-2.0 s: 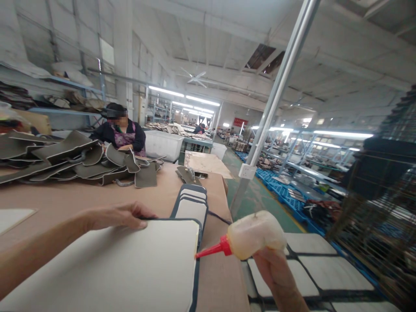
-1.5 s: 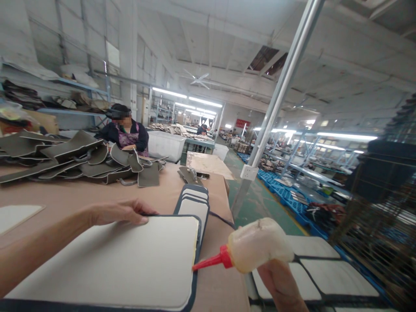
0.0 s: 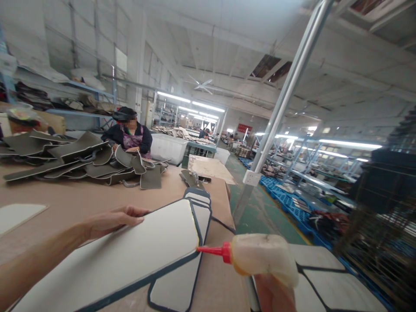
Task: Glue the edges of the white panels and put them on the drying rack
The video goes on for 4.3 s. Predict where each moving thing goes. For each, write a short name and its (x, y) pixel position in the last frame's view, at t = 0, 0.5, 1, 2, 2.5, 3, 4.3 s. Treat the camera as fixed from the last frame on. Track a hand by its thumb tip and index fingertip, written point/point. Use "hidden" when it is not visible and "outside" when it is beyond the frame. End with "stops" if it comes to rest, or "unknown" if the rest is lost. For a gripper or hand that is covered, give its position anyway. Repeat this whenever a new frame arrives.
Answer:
glue squeeze bottle with red nozzle: (258, 256) (258, 249) (254, 250) (242, 268) (247, 271) (253, 273) hidden
white panel with dark border: (127, 258) (143, 258) (158, 254) (165, 256) (164, 258) (170, 259) (181, 260)
left hand: (147, 223)/(158, 219) (152, 225)/(162, 221) (164, 225)/(172, 219) (175, 219)/(176, 215) (177, 215)/(177, 211) (180, 218)/(176, 214) (184, 237)/(188, 230)
right hand: (261, 268)/(270, 241) (261, 258)/(276, 236) (258, 258)/(272, 236) (247, 280)/(254, 253) unknown

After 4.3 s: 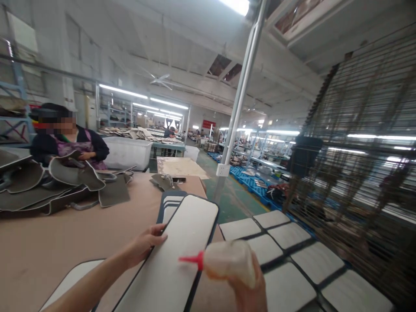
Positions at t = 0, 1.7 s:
left hand: (174, 236)/(175, 230) (178, 225)/(182, 220)

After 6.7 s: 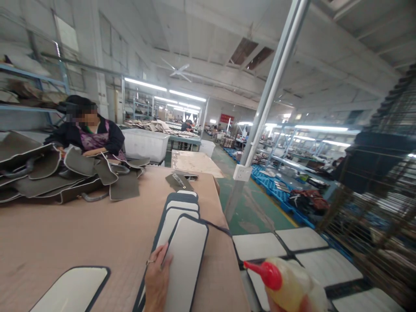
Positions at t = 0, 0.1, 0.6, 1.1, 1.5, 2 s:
glue squeeze bottle with red nozzle: hidden hidden (301, 285) (316, 297) (319, 288) (327, 306)
white panel with dark border: (182, 264) (180, 265) (178, 281) outside outside outside
left hand: (168, 254)/(168, 245) (169, 255)/(166, 247) (162, 274)/(163, 266) outside/(170, 296) (191, 297)/outside outside

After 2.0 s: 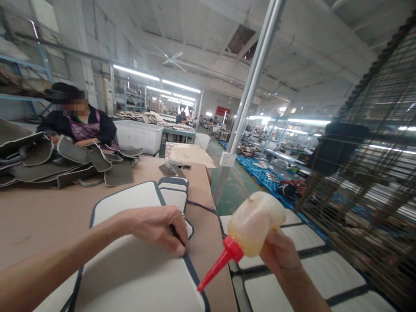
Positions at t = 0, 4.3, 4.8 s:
white panel with dark border: (133, 264) (109, 276) (108, 276)
left hand: (185, 256)/(178, 262) (158, 216)/(148, 230) (157, 216)/(148, 231)

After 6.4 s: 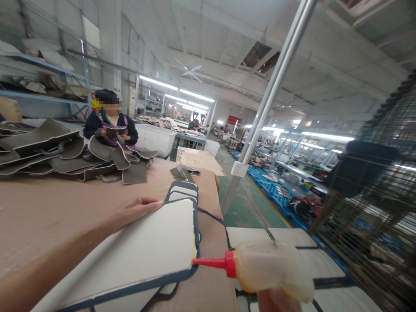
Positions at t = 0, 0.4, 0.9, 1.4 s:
glue squeeze bottle with red nozzle: (265, 257) (264, 250) (263, 242) (257, 235)
white panel with dark border: (135, 256) (150, 248) (158, 246) (160, 243)

